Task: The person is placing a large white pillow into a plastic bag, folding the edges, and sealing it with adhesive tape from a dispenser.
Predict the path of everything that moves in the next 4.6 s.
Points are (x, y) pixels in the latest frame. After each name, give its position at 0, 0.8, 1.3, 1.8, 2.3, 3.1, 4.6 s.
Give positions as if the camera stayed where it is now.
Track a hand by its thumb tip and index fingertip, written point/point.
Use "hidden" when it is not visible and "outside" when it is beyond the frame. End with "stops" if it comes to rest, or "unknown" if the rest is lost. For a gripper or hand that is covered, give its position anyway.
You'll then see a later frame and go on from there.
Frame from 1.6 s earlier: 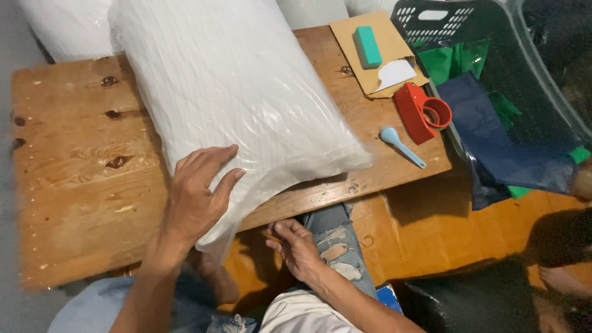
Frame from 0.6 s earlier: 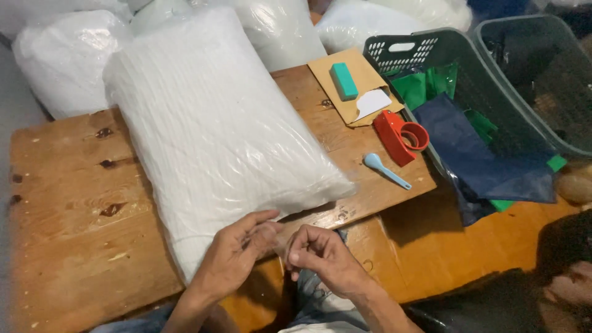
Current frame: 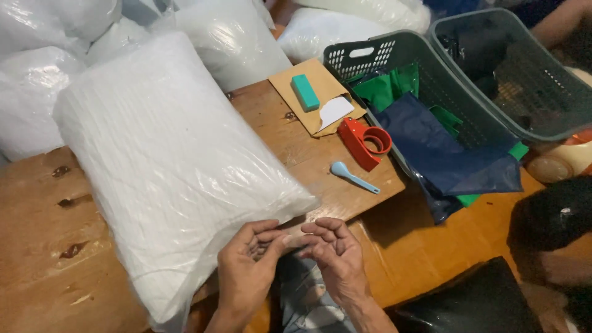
white pillow in clear plastic bag: (171, 171) (172, 156) (181, 147) (182, 142) (183, 138) (180, 137) (177, 144)
strip of clear tape: (296, 239) (346, 204) (332, 181) (317, 182) (312, 188) (312, 189) (307, 191)
left hand: (286, 237)/(279, 224) (314, 197)/(313, 193) (312, 190)/(313, 190) (309, 188)/(310, 179) (310, 193)/(310, 180) (308, 196)/(309, 185) (309, 183)/(311, 178)
right hand: (316, 246)/(317, 224) (349, 206)/(364, 174) (335, 186)/(342, 151) (317, 189)/(320, 151) (314, 191)/(324, 158) (321, 188)/(310, 189) (308, 195)/(307, 189)

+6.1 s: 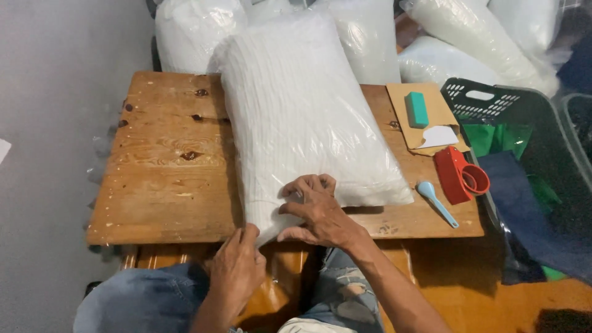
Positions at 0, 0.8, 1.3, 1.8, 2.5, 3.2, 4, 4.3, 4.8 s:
strip of clear tape: hidden hidden (267, 267) (253, 269) (232, 272) (270, 270) (279, 248) (284, 247) (294, 247)
left hand: (251, 255)/(254, 239) (243, 225)/(243, 228) (249, 217)/(244, 218) (247, 215)/(242, 220) (239, 214)/(239, 222) (258, 267)/(243, 264) (261, 249)/(256, 245) (267, 249)/(262, 245) (279, 248)/(270, 245)
right hand: (277, 241)/(281, 214) (267, 202)/(278, 202) (265, 264)/(262, 261) (235, 250)/(241, 254) (234, 283)/(236, 284) (283, 282)/(289, 243) (320, 255)/(324, 263) (318, 256)/(326, 262) (336, 253)/(333, 267)

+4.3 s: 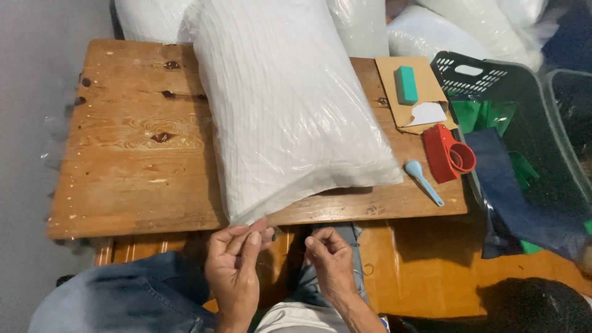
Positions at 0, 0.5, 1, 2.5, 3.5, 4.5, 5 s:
strip of clear tape: (272, 233) (282, 232) (300, 238) (277, 228) (272, 227) (275, 203) (296, 207)
left hand: (253, 235)/(248, 231) (266, 233)/(257, 231) (285, 237)/(273, 232) (262, 223)/(256, 222) (254, 221)/(249, 219) (258, 202)/(257, 199) (271, 211)/(273, 200)
right hand: (308, 239)/(316, 245) (325, 235)/(323, 249) (308, 245)/(312, 236) (348, 238)/(345, 243) (340, 235)/(341, 240) (347, 237)/(355, 236) (306, 245)/(306, 231)

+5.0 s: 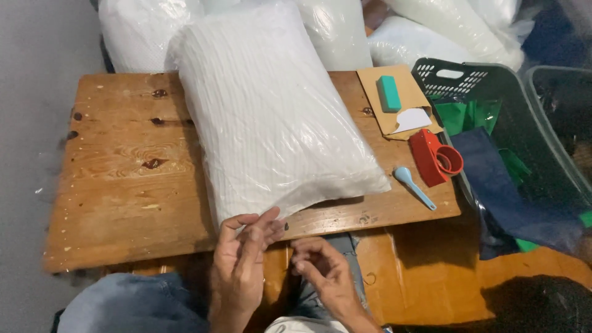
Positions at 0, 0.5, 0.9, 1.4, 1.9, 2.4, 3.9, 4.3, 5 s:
white pillow in clear plastic bag: (272, 113) (272, 113) (272, 113) (272, 113) (258, 122) (258, 121) (262, 118) stops
strip of clear tape: (280, 227) (286, 235) (287, 234) (275, 216) (247, 204) (239, 201) (236, 199) hidden hidden
left hand: (255, 232)/(257, 221) (265, 253)/(264, 236) (272, 246)/(253, 227) (260, 221)/(256, 202) (248, 215)/(241, 199) (246, 212)/(239, 197) (239, 208)/(217, 201) (242, 210)/(216, 202) (245, 208)/(221, 197)
right hand: (296, 262)/(295, 249) (298, 239)/(297, 248) (302, 240)/(301, 241) (291, 224)/(295, 224) (257, 205)/(264, 212) (251, 213)/(250, 208) (247, 199)/(248, 173) (251, 191)/(251, 173) (256, 197)/(258, 177)

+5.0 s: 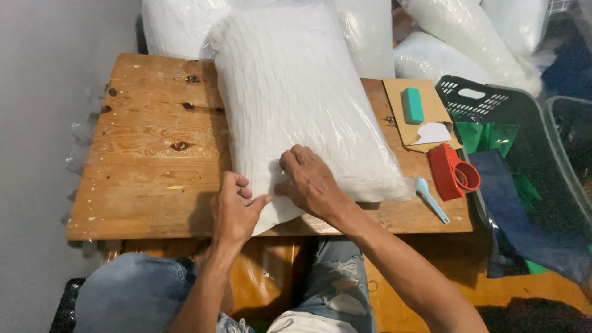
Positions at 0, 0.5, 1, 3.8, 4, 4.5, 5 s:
white pillow in clear plastic bag: (300, 113) (300, 112) (303, 112) (310, 114) (312, 112) (311, 112) (310, 117)
left hand: (268, 198)/(246, 184) (265, 199)/(245, 185) (273, 202)/(239, 180) (276, 214)/(267, 216) (279, 215)/(275, 214) (280, 212)/(276, 209) (282, 212)/(279, 203)
right hand: (279, 189)/(285, 169) (277, 195)/(281, 176) (308, 193)/(332, 155) unknown

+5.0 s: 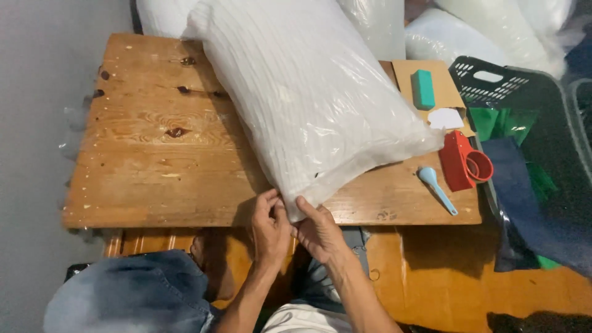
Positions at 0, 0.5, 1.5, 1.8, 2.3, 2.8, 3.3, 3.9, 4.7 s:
white pillow in clear plastic bag: (310, 97) (309, 98) (310, 97) (310, 98) (312, 97) (310, 97) (301, 98) (296, 98) (296, 98)
strip of clear tape: hidden hidden (208, 231) (206, 229) (204, 230) (279, 214) (271, 209) (262, 213) (280, 222)
left hand: (279, 200)/(276, 190) (278, 198)/(255, 184) (211, 228)/(207, 229) (211, 229)/(203, 237) (206, 231)/(195, 237) (272, 212)/(255, 201) (266, 212)/(252, 201) (242, 223)/(234, 210) (268, 234)/(249, 220)
right hand: (297, 193)/(292, 190) (294, 195)/(295, 196) (293, 197)/(293, 198) (294, 197)/(294, 198) (296, 199)/(294, 193) (297, 198)/(293, 190) (295, 194)/(290, 196) (300, 219)/(314, 208) (297, 222)/(307, 219)

